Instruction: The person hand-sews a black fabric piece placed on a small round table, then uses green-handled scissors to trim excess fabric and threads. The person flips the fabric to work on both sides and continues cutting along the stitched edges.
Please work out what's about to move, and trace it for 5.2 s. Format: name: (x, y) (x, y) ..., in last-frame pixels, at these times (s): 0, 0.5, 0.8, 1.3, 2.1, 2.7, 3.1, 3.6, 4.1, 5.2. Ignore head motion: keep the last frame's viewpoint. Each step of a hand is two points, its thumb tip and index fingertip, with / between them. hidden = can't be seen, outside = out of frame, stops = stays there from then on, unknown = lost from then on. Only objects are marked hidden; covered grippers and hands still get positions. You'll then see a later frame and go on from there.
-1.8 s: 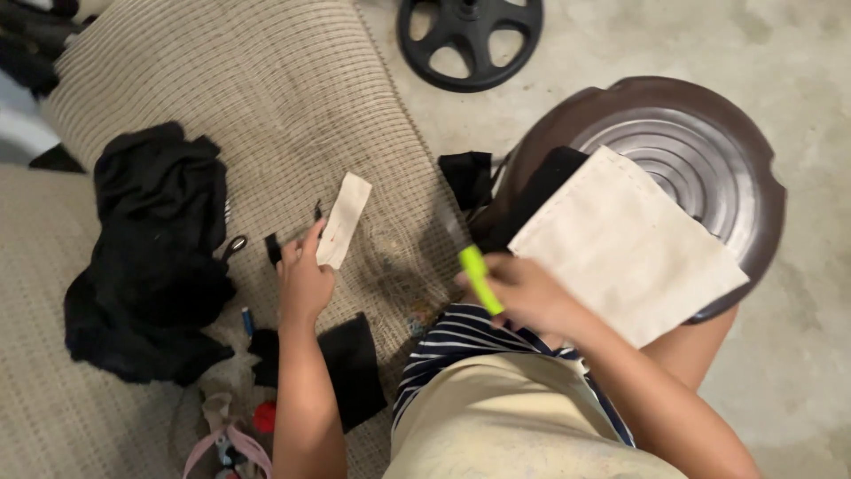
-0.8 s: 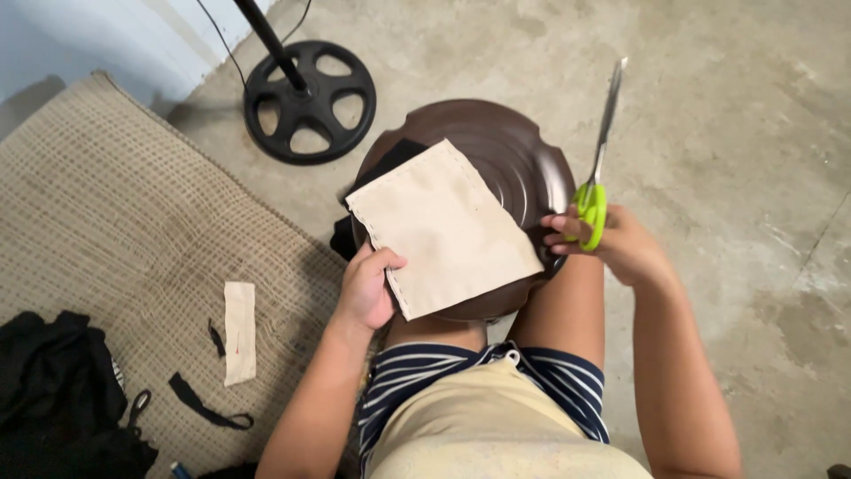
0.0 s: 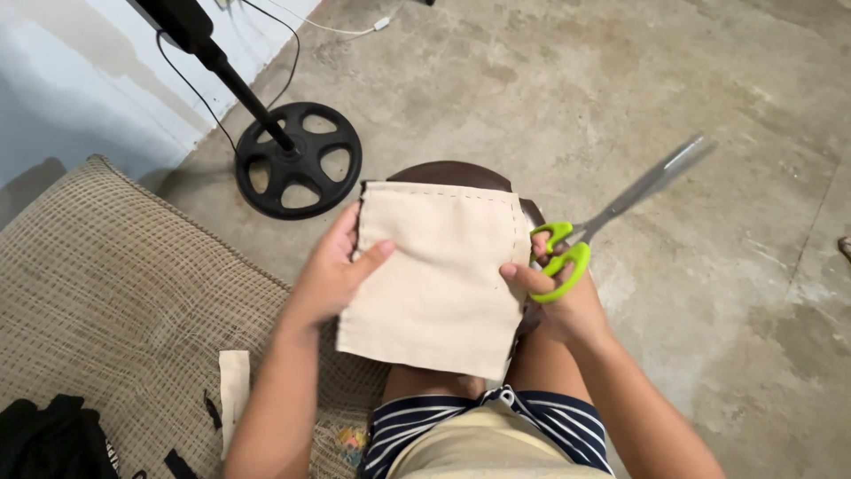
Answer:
green-handled scissors: (585, 232) (583, 225) (581, 213) (582, 210) (640, 242) (583, 232) (562, 229) (560, 233) (547, 232) (523, 231)
stitched cream fabric piece: (433, 277) (417, 289) (426, 292) (446, 302) (462, 304) (466, 289) stops
black fabric offcut: (409, 216) (435, 209) (456, 220) (484, 232) (467, 224) (483, 210) (485, 207) stops
left hand: (394, 249)/(390, 205) (409, 225)/(381, 197) (425, 225)/(424, 210) (440, 238)/(451, 224) (484, 217)/(482, 210) (501, 203)/(498, 201) (503, 197)/(498, 197) (500, 196)/(497, 196) (503, 196)/(500, 196) (508, 184)/(503, 185)
right hand: (506, 274)/(539, 257) (535, 246)/(541, 250) (522, 244)/(542, 235) (522, 245)/(547, 239) (636, 267)/(650, 272) (607, 248)/(617, 252) (585, 241)/(590, 250) (579, 245)/(582, 251) (563, 244)/(563, 249) (537, 241)/(539, 251)

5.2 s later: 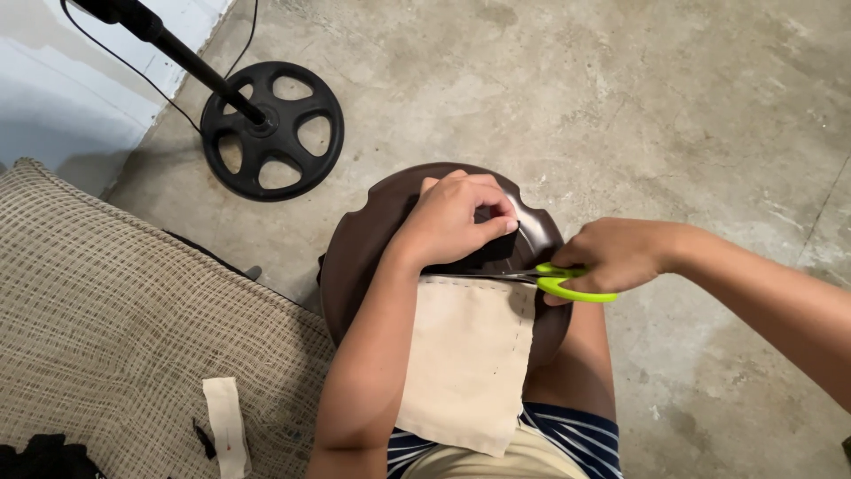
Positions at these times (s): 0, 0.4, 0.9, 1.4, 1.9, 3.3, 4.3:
green-handled scissors: (529, 277) (518, 271) (518, 268) (519, 269) (504, 271) (481, 273) (466, 256)
stitched cream fabric piece: (465, 362) (462, 359) (446, 353) (447, 354) (449, 358) (454, 364) (452, 368)
black fabric offcut: (488, 253) (483, 251) (438, 258) (424, 261) (422, 264) (415, 270) (390, 289)
left hand: (512, 226)/(505, 224) (510, 219)/(503, 215) (401, 276)/(405, 259) (402, 287)/(405, 266) (407, 295)/(407, 265) (411, 304)/(406, 268) (391, 301)/(373, 249)
right hand: (547, 296)/(547, 297) (542, 285)/(552, 284) (533, 294)/(536, 286) (541, 298)/(539, 283) (529, 296)/(524, 280) (510, 288)/(526, 277) (493, 284)/(482, 271)

